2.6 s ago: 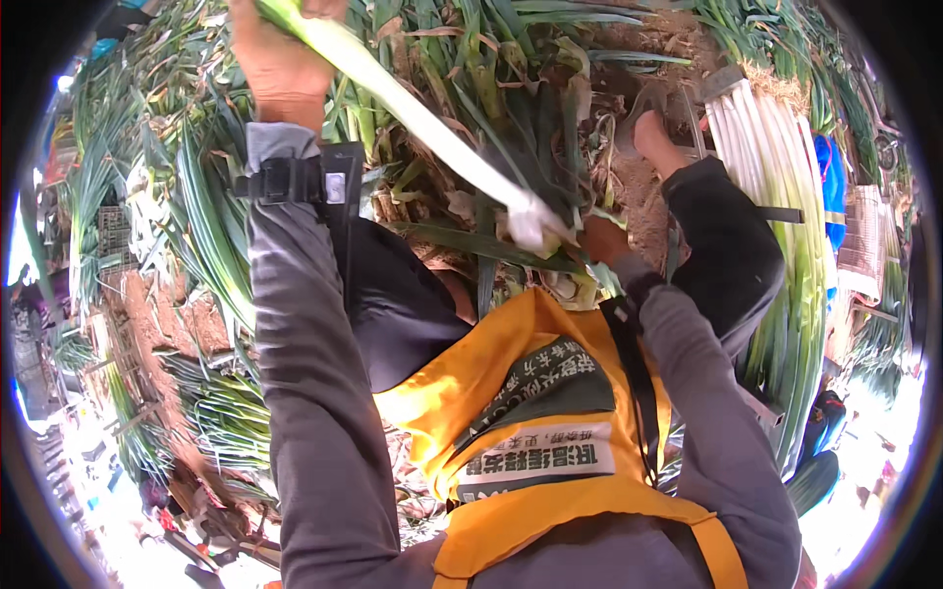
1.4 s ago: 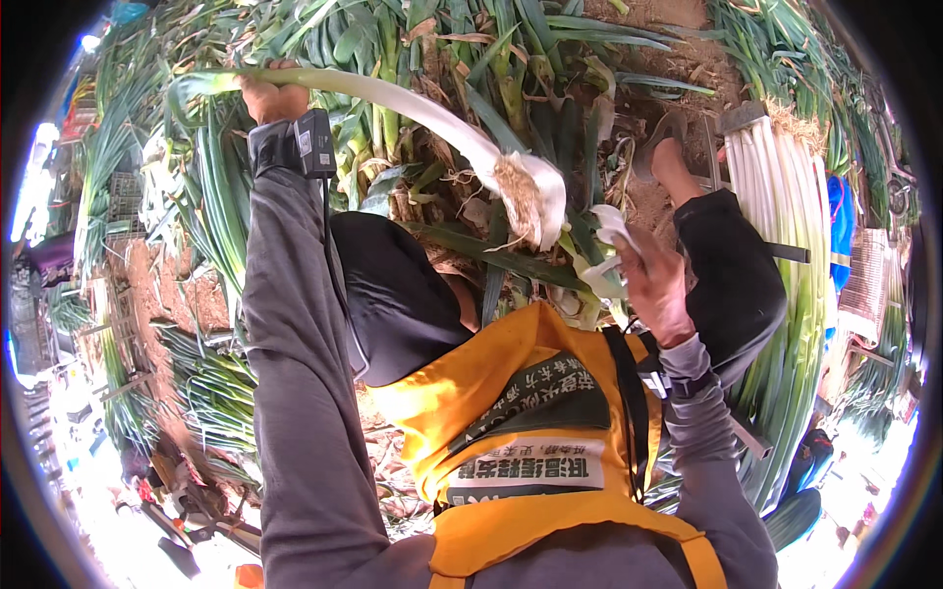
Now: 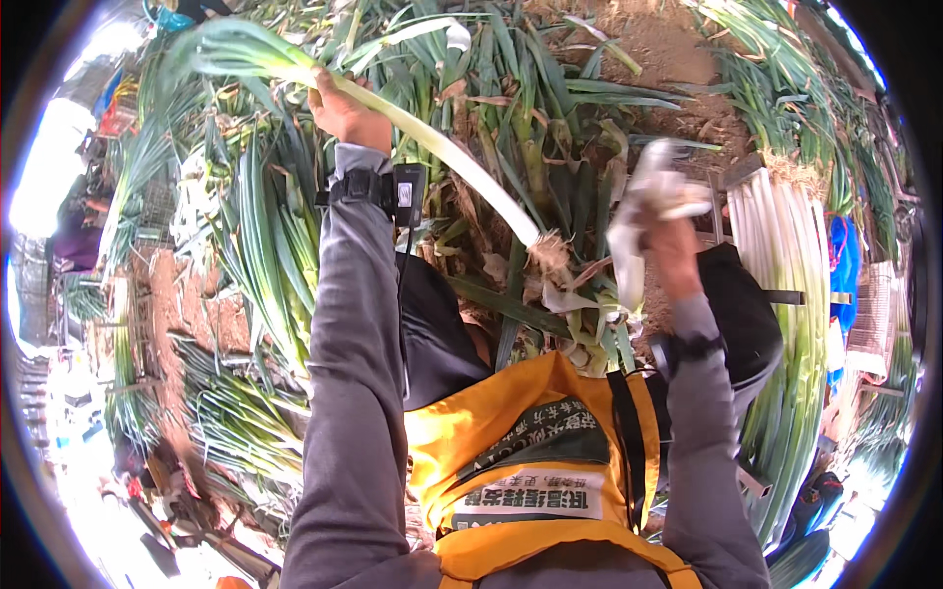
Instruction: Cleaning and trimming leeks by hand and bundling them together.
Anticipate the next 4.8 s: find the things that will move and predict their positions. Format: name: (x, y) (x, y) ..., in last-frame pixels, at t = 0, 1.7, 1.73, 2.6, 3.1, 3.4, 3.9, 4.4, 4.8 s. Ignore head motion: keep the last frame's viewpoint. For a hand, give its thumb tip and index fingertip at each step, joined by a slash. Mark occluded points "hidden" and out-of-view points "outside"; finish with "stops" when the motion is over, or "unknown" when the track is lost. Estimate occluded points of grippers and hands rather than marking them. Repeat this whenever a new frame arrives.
long leek with white stalk: (395, 116) (518, 104) (523, 103) (436, 135) (444, 128) (450, 89) (544, 72) (602, 76) (831, 111)
left hand: (321, 70)/(330, 72) (491, 64)/(498, 63) (497, 65)/(505, 64) (374, 77)/(347, 59) (337, 59)/(352, 54) (375, 53)/(381, 47) (415, 29)/(431, 26) (489, 45)/(523, 44) (580, 97)/(593, 101)
right hand: (637, 229)/(643, 224) (523, 92)/(532, 94) (527, 90)/(536, 93) (605, 255)/(588, 247) (632, 255)/(619, 237) (619, 251)/(607, 251) (584, 95)/(561, 100) (587, 49)/(563, 59) (868, 121)/(857, 127)

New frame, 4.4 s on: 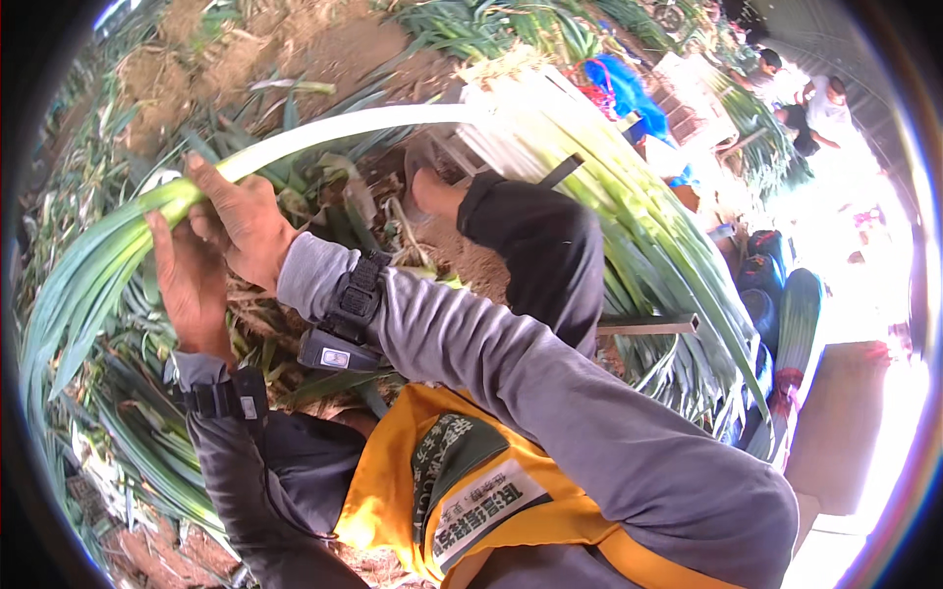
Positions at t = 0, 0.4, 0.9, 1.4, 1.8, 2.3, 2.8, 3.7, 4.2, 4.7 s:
long leek with white stalk: (228, 169) outside (655, 120) (608, 198) (590, 195) (599, 196) (596, 203) (590, 203) (598, 191) hidden
left hand: (148, 223)/(175, 190) (234, 196)/(257, 181) (305, 187)/(313, 185) (432, 148)/(433, 155) (500, 110)/(495, 117) (496, 96)/(487, 103) (488, 102)/(482, 108) (489, 102)/(483, 109) (423, 115)/(420, 125) (188, 226)/(200, 227)
right hand: (197, 165)/(193, 187) outside (692, 162)/(690, 139) (626, 225)/(636, 211) (614, 229)/(623, 216) (621, 230)/(631, 218) (632, 236)/(643, 217) (670, 324)/(688, 315) (683, 253)/(685, 222) (281, 160)/(299, 151)

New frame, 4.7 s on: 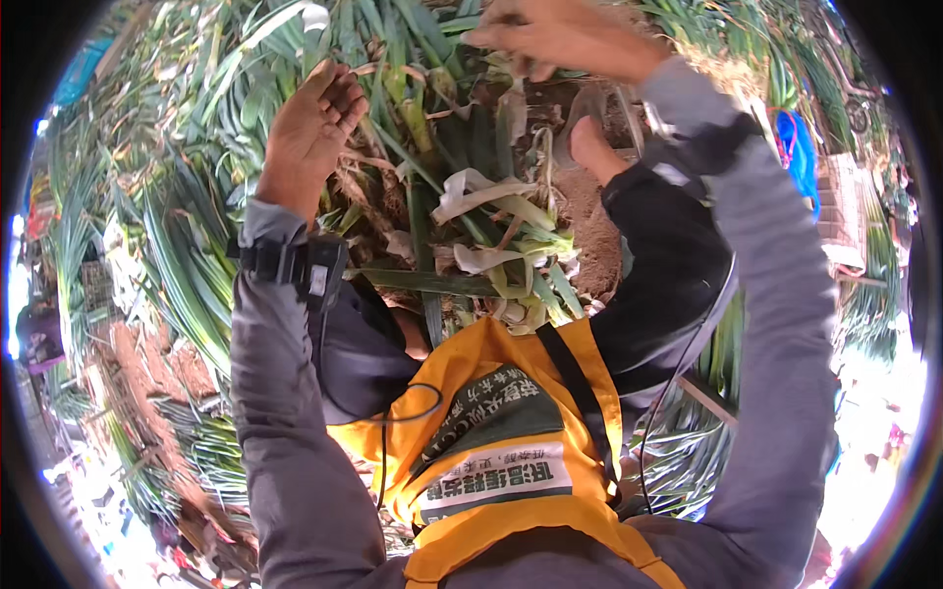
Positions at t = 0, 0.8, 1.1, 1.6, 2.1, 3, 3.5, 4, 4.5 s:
thick leek with bushy roots: (417, 118) (417, 118) (417, 118) (417, 118) (417, 118) (439, 70) (410, 85) (419, 92) (435, 96)
left hand: (327, 66)/(342, 72) (254, 152)/(287, 136) (239, 162)/(274, 142) (242, 154)/(274, 145) (245, 144)/(280, 132) (263, 128)/(292, 119) (304, 101)/(322, 92) (348, 100)/(360, 96) (437, 171)/(442, 185)
right hand: (476, 45)/(495, 44) (494, 257)/(491, 252) (447, 213)/(461, 208) (445, 182)/(452, 161) (504, 155)/(513, 146) (498, 136)/(519, 132) (461, 163)/(478, 157) (463, 197)/(471, 188) (460, 188)/(455, 194)

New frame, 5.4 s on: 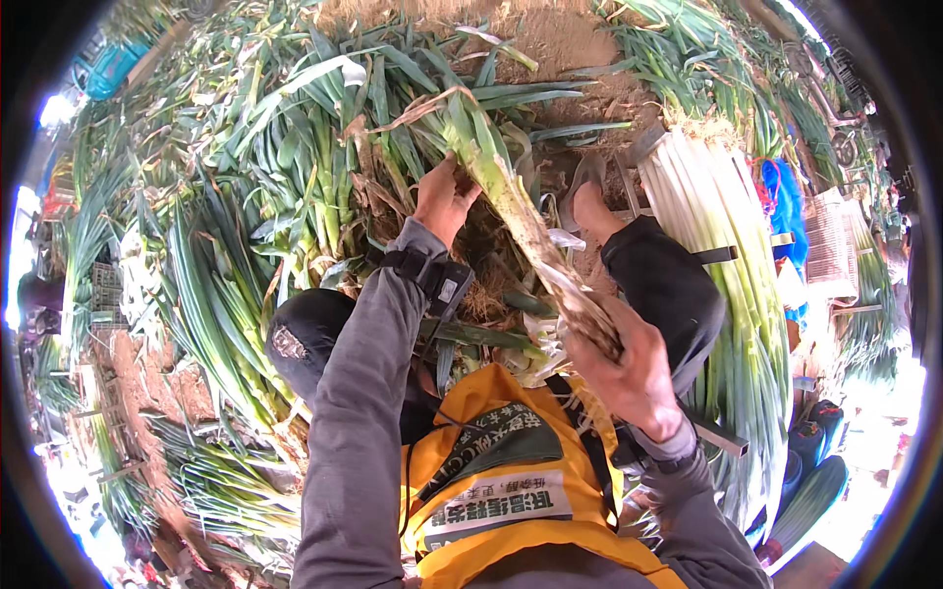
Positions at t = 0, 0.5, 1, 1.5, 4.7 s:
thick leek with bushy roots: (486, 165) (407, 152) (409, 158) (356, 133) (319, 178)
left hand: (449, 145)/(468, 148) (351, 69)/(376, 61) (356, 91)/(368, 82) (282, 88)/(302, 75) (274, 153)/(249, 132)
right hand: (577, 340)/(584, 306) (543, 329)/(557, 281) (407, 145)/(426, 136) (521, 329)/(517, 311) (570, 142)/(568, 117)

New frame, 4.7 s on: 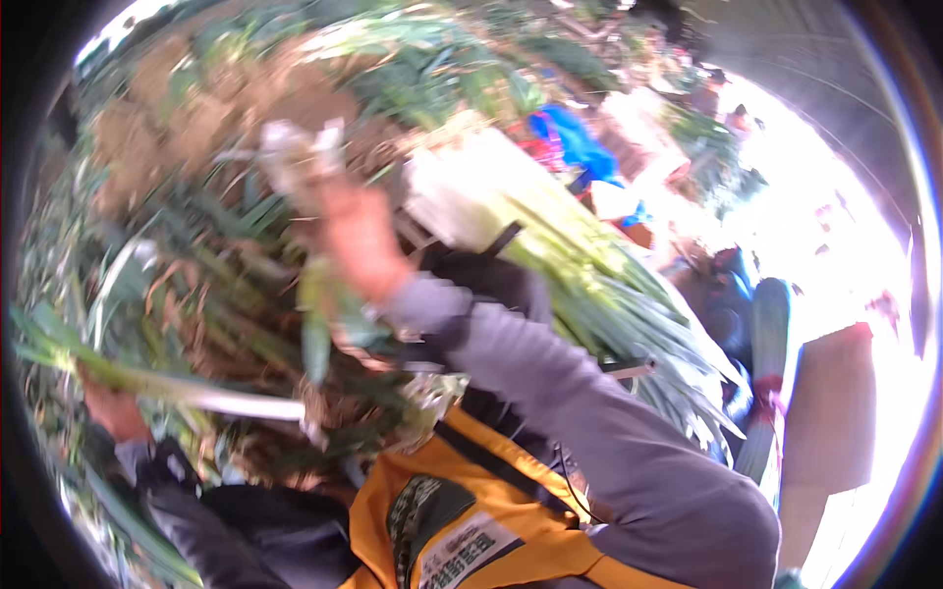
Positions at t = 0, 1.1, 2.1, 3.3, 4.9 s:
thick leek with bushy roots: (155, 384) (163, 345) (139, 350) (145, 367) (149, 368)
left hand: (111, 382)/(84, 372) (102, 315)/(108, 307) (89, 326)/(99, 323) (69, 335)/(88, 312) (76, 329)/(74, 313)
right hand: (304, 240)/(290, 219) (250, 312)/(244, 309) (303, 390)/(295, 357) (245, 294)/(240, 301) (297, 283)/(288, 266)

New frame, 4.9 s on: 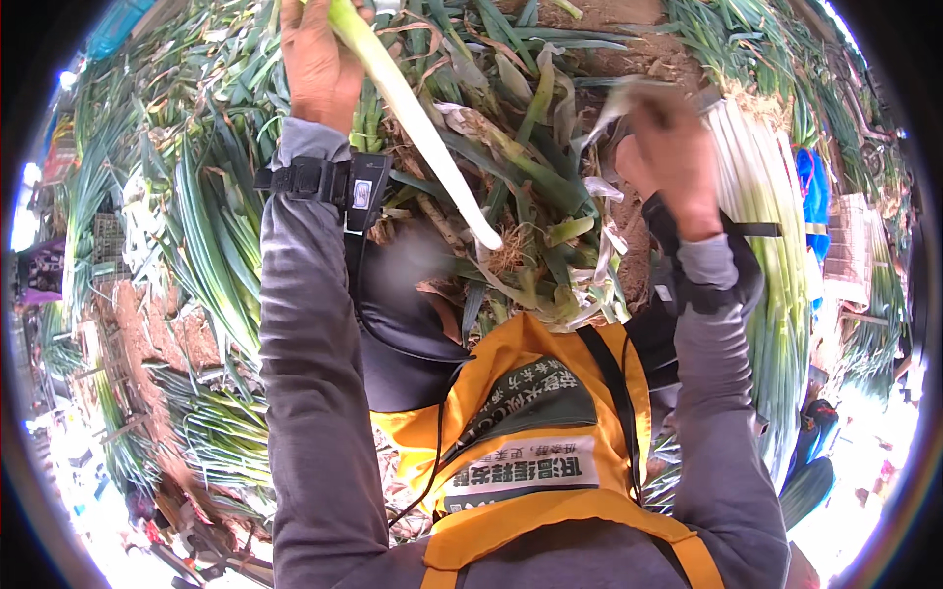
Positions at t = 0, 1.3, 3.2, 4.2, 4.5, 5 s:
thick leek with bushy roots: (383, 74) (419, 64) (373, 88) (341, 98) (338, 102) (393, 35)
left hand: outside outside (257, 32)/(281, 19) (224, 59)/(246, 46) (234, 58)/(252, 45) outside
right hand: (625, 114)/(628, 94) (472, 125)/(479, 121) (523, 187)/(515, 169) (496, 203)/(505, 191) (559, 281)/(556, 260) (465, 123)/(475, 92)

